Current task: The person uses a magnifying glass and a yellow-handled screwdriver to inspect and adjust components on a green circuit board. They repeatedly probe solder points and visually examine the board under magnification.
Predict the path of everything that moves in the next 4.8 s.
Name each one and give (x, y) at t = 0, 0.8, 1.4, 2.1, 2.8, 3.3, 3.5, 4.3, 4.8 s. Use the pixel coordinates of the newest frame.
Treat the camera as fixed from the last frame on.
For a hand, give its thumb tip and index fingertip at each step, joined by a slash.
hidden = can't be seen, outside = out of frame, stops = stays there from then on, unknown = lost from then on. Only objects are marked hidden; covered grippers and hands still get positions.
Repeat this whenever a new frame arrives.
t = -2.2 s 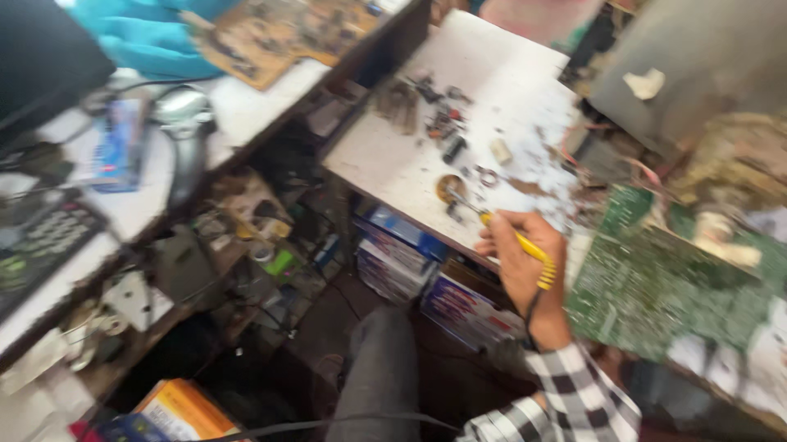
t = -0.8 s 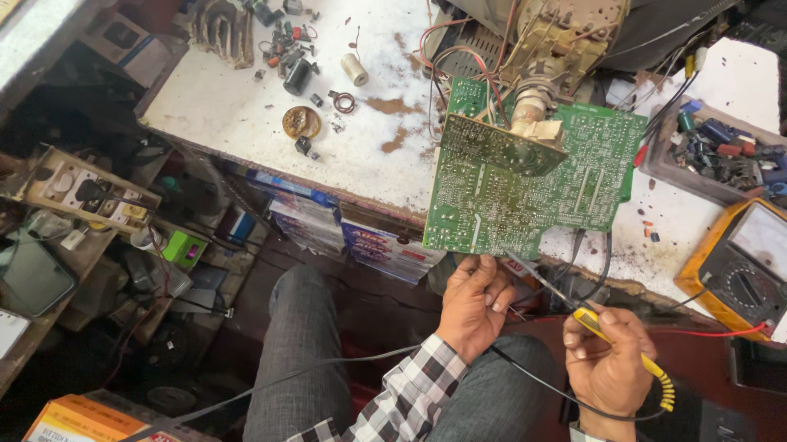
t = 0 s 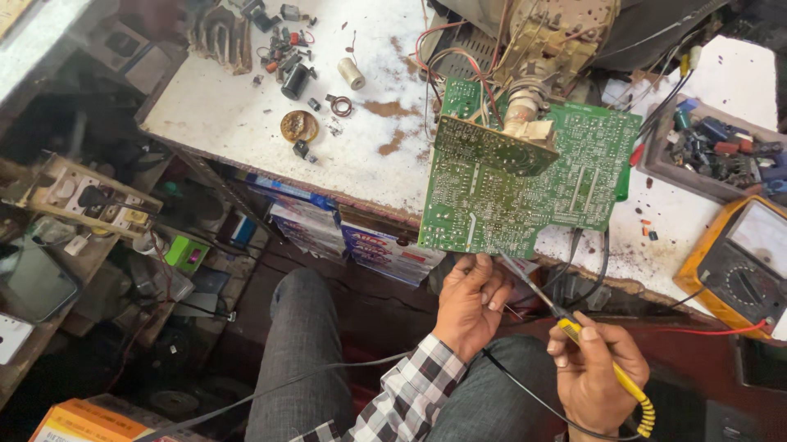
yellow-handled soldering iron: (573, 331) (660, 345) (673, 319) (643, 346) (576, 327) (572, 328) (562, 334) (654, 340) (609, 345)
left hand: (481, 253)/(483, 266) (470, 255)/(479, 263) (459, 253)/(469, 257) (471, 250)/(481, 256) (477, 252)/(486, 260) (478, 251)/(486, 261) (475, 252)/(486, 261) (478, 255)/(480, 262) (474, 253)/(483, 256)
right hand: (591, 333)/(582, 326) (680, 345)/(665, 341) (672, 304)/(669, 307) (662, 343)/(649, 344) (594, 325)/(583, 321) (591, 326)/(579, 322) (579, 332)/(567, 331) (669, 340)/(653, 346) (634, 350)/(615, 343)

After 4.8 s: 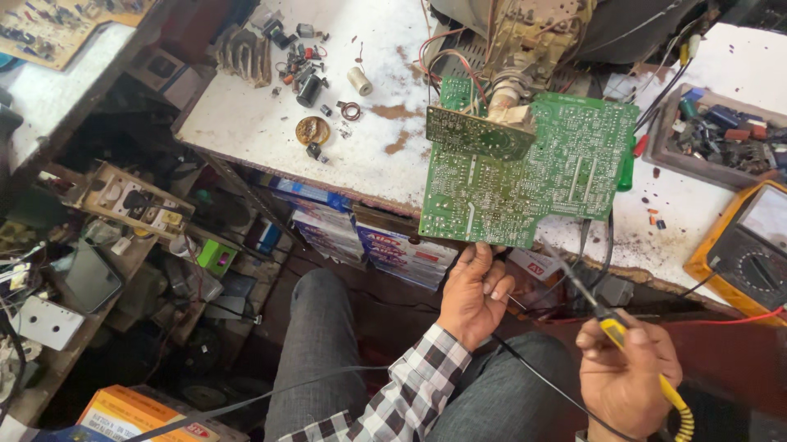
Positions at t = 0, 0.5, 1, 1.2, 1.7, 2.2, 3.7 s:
yellow-handled soldering iron: (616, 331) (582, 330) (565, 326) (562, 326) (556, 328) (558, 312) (556, 328)
small yellow screwdriver: (513, 300) (510, 302) (503, 305) (504, 305) (501, 306) (497, 309) (496, 314)
right hand: (641, 336)/(622, 330) (595, 327)/(588, 318) (565, 326)/(565, 313) (563, 324)/(563, 311) (555, 325)/(559, 309) (552, 303)/(554, 290) (555, 324)/(558, 310)

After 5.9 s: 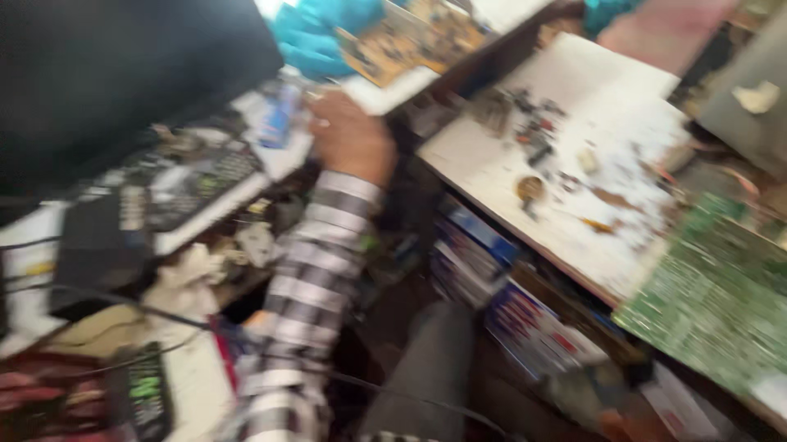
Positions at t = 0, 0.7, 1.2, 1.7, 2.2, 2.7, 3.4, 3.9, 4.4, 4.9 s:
yellow-handled soldering iron: hidden (538, 220) (621, 272) outside outside outside outside outside outside outside
black magnifying glass: (322, 103) (326, 181) (490, 278) (695, 383) (695, 377) (689, 376) (689, 375) (683, 374) (670, 370) (659, 365)
left hand: (372, 130)/(354, 110) (345, 241)/(350, 216) (461, 337)/(465, 314) (640, 426)/(638, 392) (643, 425)/(650, 392) (640, 424)/(645, 392) (640, 425)/(648, 392) (637, 424)/(644, 391) (630, 420)/(636, 389) (625, 415)/(623, 395)
right hand: (674, 420)/(675, 405) (529, 213)/(531, 210) (622, 275)/(619, 264) outside outside outside/(736, 441) outside outside outside outside

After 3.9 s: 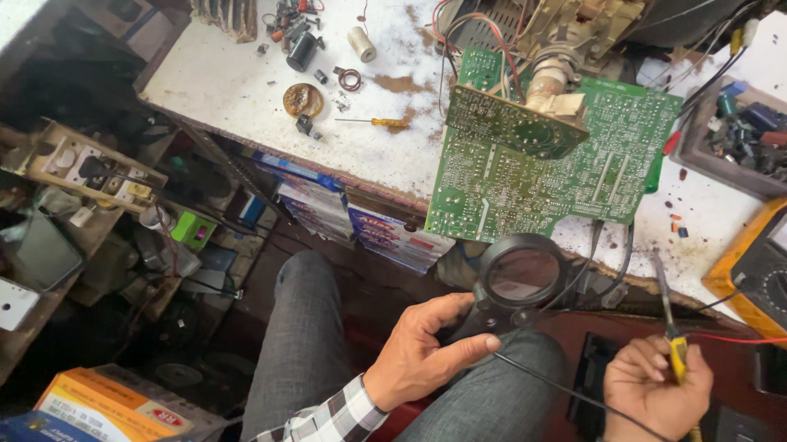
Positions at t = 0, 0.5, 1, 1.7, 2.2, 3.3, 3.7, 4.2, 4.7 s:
yellow-handled soldering iron: (678, 350) (650, 293) (635, 262) (635, 253) (620, 188) (609, 180) (601, 207) (631, 328) (573, 340)
black magnifying glass: (507, 295) (502, 293) (498, 291) (494, 293) (444, 281) (457, 259) (455, 252) (502, 278) (518, 297)
left hand: (494, 347)/(496, 306) (487, 346)/(490, 307) (482, 343)/(481, 318) (477, 344)/(481, 317) (489, 310)/(470, 286) (493, 253)/(475, 245) (491, 249)/(471, 243) (524, 320)/(502, 290) (529, 334)/(510, 308)
right hand: (703, 354)/(683, 362) (677, 273)/(650, 285) (652, 238)/(633, 253) (652, 227)/(633, 245) (623, 160)/(612, 177) (609, 154)/(597, 175) (599, 175)/(591, 195) (656, 324)/(641, 331) (593, 340)/(578, 343)

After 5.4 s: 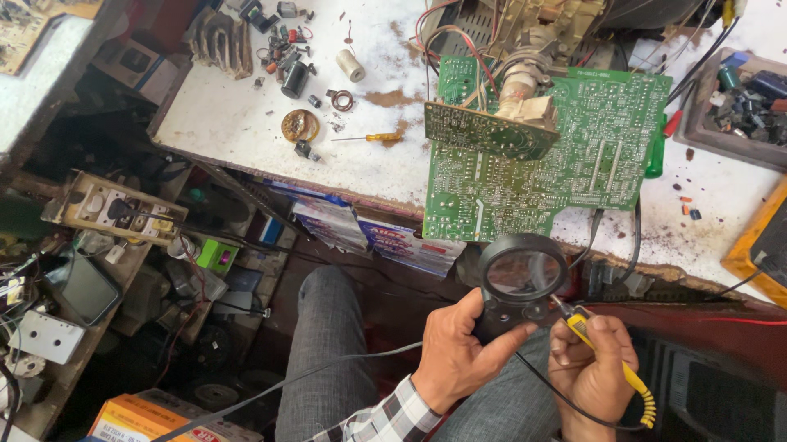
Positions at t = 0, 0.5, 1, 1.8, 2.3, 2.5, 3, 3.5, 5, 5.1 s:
yellow-handled soldering iron: (579, 325) (581, 325) (587, 328) (583, 327) (588, 329) (582, 327) (686, 348) (732, 306) (644, 349) (635, 347)
black magnifying glass: (513, 292) (513, 291) (513, 293) (513, 293) (514, 292) (513, 293) (492, 291) (476, 285) (507, 278) (507, 278)
left hand: (531, 329)/(512, 300) (529, 330)/(512, 301) (530, 332)/(515, 296) (530, 333)/(514, 299) (529, 334)/(512, 299) (529, 334)/(513, 299) (516, 332)/(506, 306) (504, 330)/(492, 299) (526, 330)/(487, 308) (527, 332)/(487, 310)
right hand: (600, 324)/(588, 324) (600, 324)/(589, 324) (608, 328)/(597, 329) (603, 324)/(591, 326) (609, 328)/(599, 332) (604, 326)/(595, 326) (710, 344)/(701, 348) (744, 288)/(728, 299) (670, 350)/(663, 357) (660, 346)/(652, 354)

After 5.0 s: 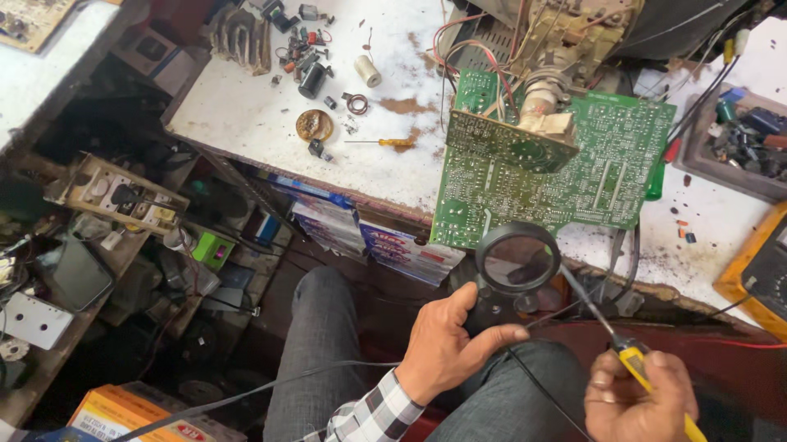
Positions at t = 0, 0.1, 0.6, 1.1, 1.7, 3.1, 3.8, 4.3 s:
yellow-handled soldering iron: (633, 361) (625, 359) (620, 354) (613, 352) (609, 352) (586, 340) (583, 340) (577, 343)
black magnifying glass: (507, 284) (507, 284) (513, 284) (514, 288) (515, 290) (515, 297) stops
left hand: (524, 334)/(486, 312) (525, 337)/(486, 314) (531, 338)/(499, 307) (533, 342)/(487, 320) (533, 344)/(491, 318) (530, 349)/(498, 318) stops
right hand: (658, 363)/(651, 370) (649, 358)/(641, 366) (643, 351)/(634, 362) (635, 350)/(619, 359) (631, 350)/(620, 355) (608, 337)/(595, 343) (603, 338)/(590, 343) (595, 340)/(586, 341)

